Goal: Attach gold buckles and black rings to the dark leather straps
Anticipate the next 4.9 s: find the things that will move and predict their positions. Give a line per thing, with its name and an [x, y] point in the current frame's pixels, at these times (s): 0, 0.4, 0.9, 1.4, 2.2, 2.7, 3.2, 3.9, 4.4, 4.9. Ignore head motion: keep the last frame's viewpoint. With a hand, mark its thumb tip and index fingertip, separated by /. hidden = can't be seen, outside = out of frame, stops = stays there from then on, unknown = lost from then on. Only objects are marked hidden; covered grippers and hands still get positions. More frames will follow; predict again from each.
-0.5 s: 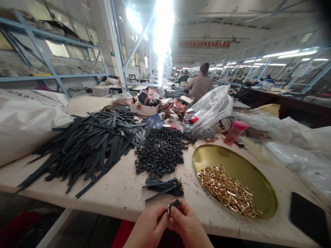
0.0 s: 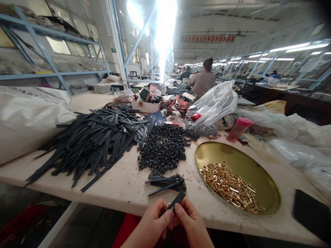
dark leather strap: [173, 205] [172, 201] [174, 203] [175, 210] [177, 207] [173, 195] [169, 184] [167, 199] [169, 198] [167, 205]
gold buckle: [169, 206] [169, 201] [169, 202] [171, 210] hidden hidden hidden hidden [168, 197] [172, 200]
small black ring: hidden hidden hidden hidden hidden [183, 153] [180, 164] [174, 195] [173, 195] [173, 204]
left hand: [175, 209]/[171, 216] [174, 205]/[170, 213] [174, 206]/[165, 212] [177, 213]/[174, 225] unknown
right hand: [173, 204]/[173, 209] [170, 204]/[170, 203] [171, 213]/[172, 205] [175, 213]/[175, 213] [175, 209]/[176, 213] [184, 154]/[183, 155] [181, 163]/[179, 163] [175, 192]/[171, 191] [173, 194]/[172, 197] [174, 202]/[172, 203]

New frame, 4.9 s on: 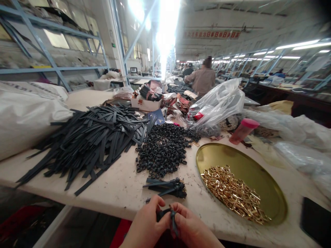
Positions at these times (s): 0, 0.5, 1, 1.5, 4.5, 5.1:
dark leather strap: [165, 215] [166, 228] [170, 240] outside hidden hidden
gold buckle: [172, 209] [183, 216] [187, 232] [190, 243] hidden hidden
small black ring: [172, 214] [172, 225] [173, 238] hidden hidden hidden
dark leather strap: hidden hidden hidden hidden [150, 181] [172, 199]
left hand: [168, 213]/[165, 209] [174, 239]/[179, 225] outside/[179, 228] outside [132, 192]/[140, 180] [177, 201]/[178, 202]
right hand: [174, 214]/[171, 213] [175, 215]/[178, 210] [176, 233]/[176, 234] [179, 243]/[177, 247] [181, 185]/[177, 175] [185, 174]/[181, 171]

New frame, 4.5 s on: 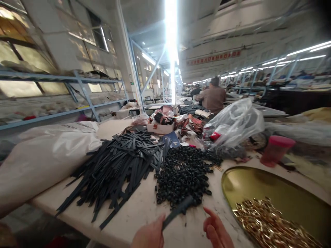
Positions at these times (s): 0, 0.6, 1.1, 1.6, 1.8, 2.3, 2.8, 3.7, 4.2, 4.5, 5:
dark leather strap: [173, 214] [202, 243] [201, 231] [183, 226] [186, 230] [192, 244] outside hidden hidden [203, 240] [191, 233]
small black ring: hidden hidden hidden hidden [210, 190] [211, 214] [211, 237] hidden hidden hidden hidden
gold buckle: hidden hidden hidden hidden hidden hidden hidden [238, 206] [225, 208] [211, 241] [203, 240]
left hand: [155, 227]/[162, 212] [209, 247]/outside [201, 242]/outside [189, 218]/[190, 226] [191, 223]/[192, 228] [197, 245]/[202, 241] outside unknown
right hand: [210, 223]/[204, 209] [213, 208]/[207, 203] [212, 201]/[214, 206] [207, 231]/[207, 239] [211, 194]/[209, 195] [209, 215]/[211, 215] [212, 238]/[214, 240] [236, 208]/[233, 207] [228, 210]/[227, 212] outside outside/[197, 225]

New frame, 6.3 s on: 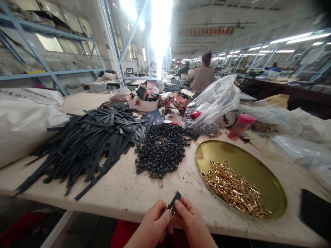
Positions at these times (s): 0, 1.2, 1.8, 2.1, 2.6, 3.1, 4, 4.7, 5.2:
dark leather strap: [173, 205] [166, 191] [169, 204] [170, 206] [167, 209] [171, 204] [173, 222] [176, 228] [171, 199]
gold buckle: [169, 207] hidden hidden [167, 205] [173, 203] [182, 197] [187, 215] [184, 203] [183, 195]
small black ring: hidden [181, 159] [174, 200] [173, 205] [173, 208] [172, 202] [174, 222] hidden hidden
left hand: [174, 209]/[171, 216] [169, 191]/[167, 198] [173, 204]/[174, 214] [172, 209]/[172, 202] [171, 209]/[167, 209] [173, 207]/[173, 205] [178, 225]/[176, 222] [178, 233]/[180, 223] [174, 199]/[174, 184]
right hand: [174, 202]/[172, 209] [181, 161]/[179, 162] [174, 200]/[170, 200] [175, 204]/[174, 208] [175, 207]/[172, 211] [174, 197]/[174, 194] [176, 217]/[177, 220] [179, 221]/[173, 223] [176, 192]/[173, 194]

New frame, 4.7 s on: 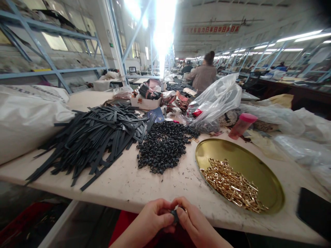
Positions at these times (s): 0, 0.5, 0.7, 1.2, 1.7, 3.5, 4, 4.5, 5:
dark leather strap: [174, 216] [171, 192] [167, 189] [166, 188] stops
gold buckle: [183, 196] [182, 189] [182, 187] [183, 183] [184, 179] stops
dark leather strap: [98, 176] [98, 176] [98, 176] [108, 173] [140, 188] [172, 201] [169, 194] [162, 193] [163, 203]
small black ring: hidden hidden hidden hidden hidden hidden hidden [175, 160] [183, 171]
left hand: [176, 220]/[178, 212] [173, 192]/[174, 178] [132, 164]/[134, 164] [110, 173]/[111, 166] [135, 181]/[134, 188] unknown
right hand: [177, 210]/[172, 212] [175, 185]/[172, 187] [178, 180]/[179, 177] [181, 176]/[181, 176] [176, 196]/[170, 189] [195, 178]/[189, 181] [183, 172]/[178, 171] [176, 164]/[176, 163] [183, 173]/[186, 178]

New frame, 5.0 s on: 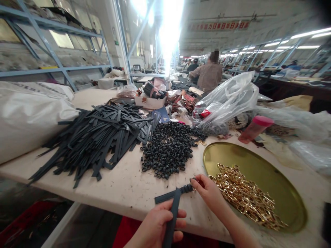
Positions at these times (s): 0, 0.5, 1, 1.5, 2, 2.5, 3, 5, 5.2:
dark leather strap: [172, 218] [175, 226] [177, 219] [174, 224] [172, 225] [173, 223] [178, 212] hidden hidden
small black ring: [192, 180] [192, 195] [197, 194] [186, 205] [190, 205] [189, 201] [187, 203] hidden hidden
gold buckle: hidden hidden hidden hidden hidden hidden hidden [213, 162] [196, 181]
left hand: [178, 217]/[183, 204] [179, 222]/[185, 206] [184, 215]/[187, 202] [181, 214]/[183, 200] [178, 211]/[179, 205] [179, 212]/[180, 205] [179, 212]/[180, 223] unknown
right hand: [192, 180]/[195, 187] [192, 196]/[195, 203] [197, 192]/[193, 190] [196, 197]/[192, 197] [190, 208]/[186, 204] [189, 203]/[187, 201] [188, 202]/[184, 202] [212, 164]/[213, 165] [198, 178]/[196, 178]

